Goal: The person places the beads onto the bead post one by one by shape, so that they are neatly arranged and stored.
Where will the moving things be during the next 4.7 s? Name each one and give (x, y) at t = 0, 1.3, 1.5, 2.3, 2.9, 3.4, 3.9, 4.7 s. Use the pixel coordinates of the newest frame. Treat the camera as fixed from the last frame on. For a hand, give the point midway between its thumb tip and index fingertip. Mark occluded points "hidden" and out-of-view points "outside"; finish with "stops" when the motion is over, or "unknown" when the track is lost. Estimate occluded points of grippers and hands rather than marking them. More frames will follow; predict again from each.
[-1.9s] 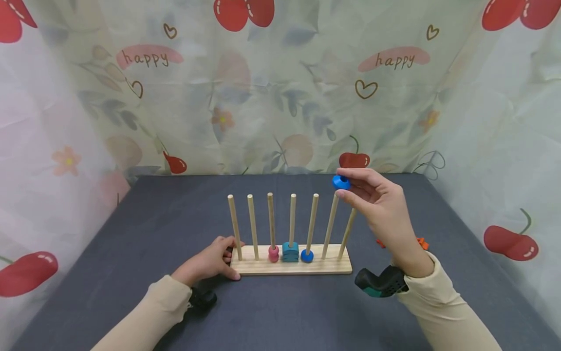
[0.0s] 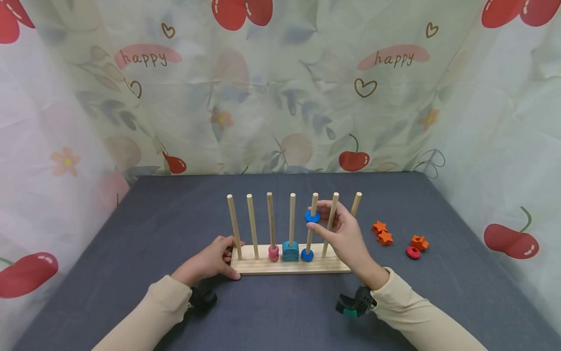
blue round bead: (312, 216) (307, 250) stops
right hand: (311, 213) (306, 247) (305, 248) (315, 251) (353, 250) (398, 235) (403, 240) (399, 246)

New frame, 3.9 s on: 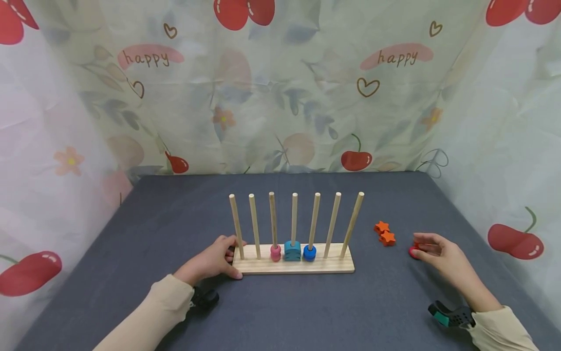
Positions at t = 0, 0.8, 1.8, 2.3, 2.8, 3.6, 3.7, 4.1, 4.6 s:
red round bead: (414, 252) (411, 254) (391, 234) (380, 193) (346, 184) (320, 192) (318, 193) (316, 197) (314, 218)
right hand: (405, 240) (402, 246) (379, 231) (369, 194) (340, 185) (315, 194) (313, 194) (315, 194) (312, 214)

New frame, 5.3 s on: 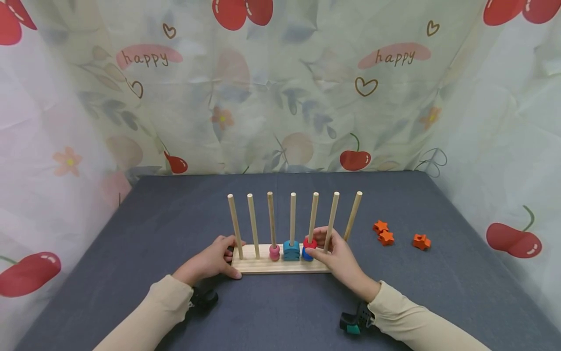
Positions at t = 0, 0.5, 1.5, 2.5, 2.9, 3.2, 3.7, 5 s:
orange star bead: (387, 237) (387, 237) (387, 237) (387, 237) (385, 236) (386, 236) (385, 234) (384, 194)
right hand: (307, 239) (307, 241) (339, 257) (382, 226) (380, 232) (379, 234) (377, 232) (372, 193)

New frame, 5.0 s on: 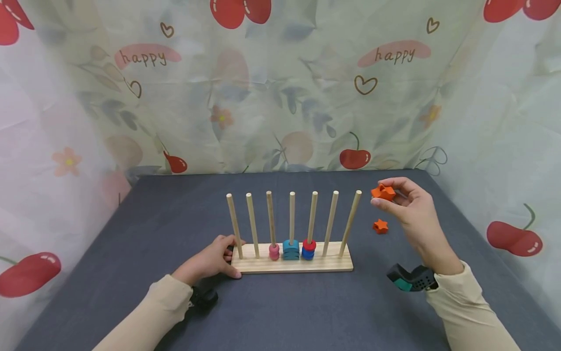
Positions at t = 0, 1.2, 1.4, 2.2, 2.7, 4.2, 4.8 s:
orange star bead: (383, 193) (340, 185) (336, 190) (331, 224) (326, 244) (325, 252) (325, 252)
right hand: (371, 192) (332, 185) (329, 190) (325, 223) (322, 243) (332, 239) (362, 216)

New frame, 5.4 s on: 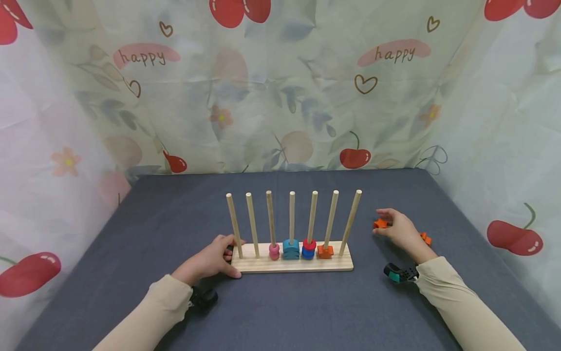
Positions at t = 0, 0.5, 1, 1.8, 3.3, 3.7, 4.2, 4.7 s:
orange star bead: (380, 224) (380, 224) (370, 208) (374, 176) (336, 195) (333, 207) (329, 228) (326, 244)
right hand: (371, 219) (371, 221) (362, 204) (369, 170) (331, 192) (330, 205) (326, 227) (323, 241)

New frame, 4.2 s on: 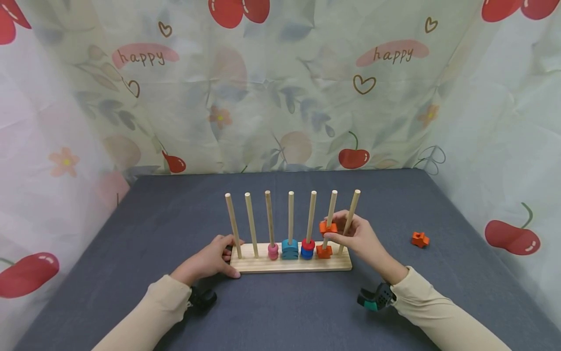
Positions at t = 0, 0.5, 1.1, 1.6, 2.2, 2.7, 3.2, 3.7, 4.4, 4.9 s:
orange star bead: (328, 228) (325, 244) stops
orange star bead: (420, 239) (420, 239) (420, 239) (420, 239) (420, 239) (420, 239) (420, 237) (413, 227) (388, 195) (377, 173)
right hand: (325, 226) (322, 241) (323, 242) (350, 233) (394, 217) (404, 225) (405, 233) (398, 224) (376, 192) (369, 173)

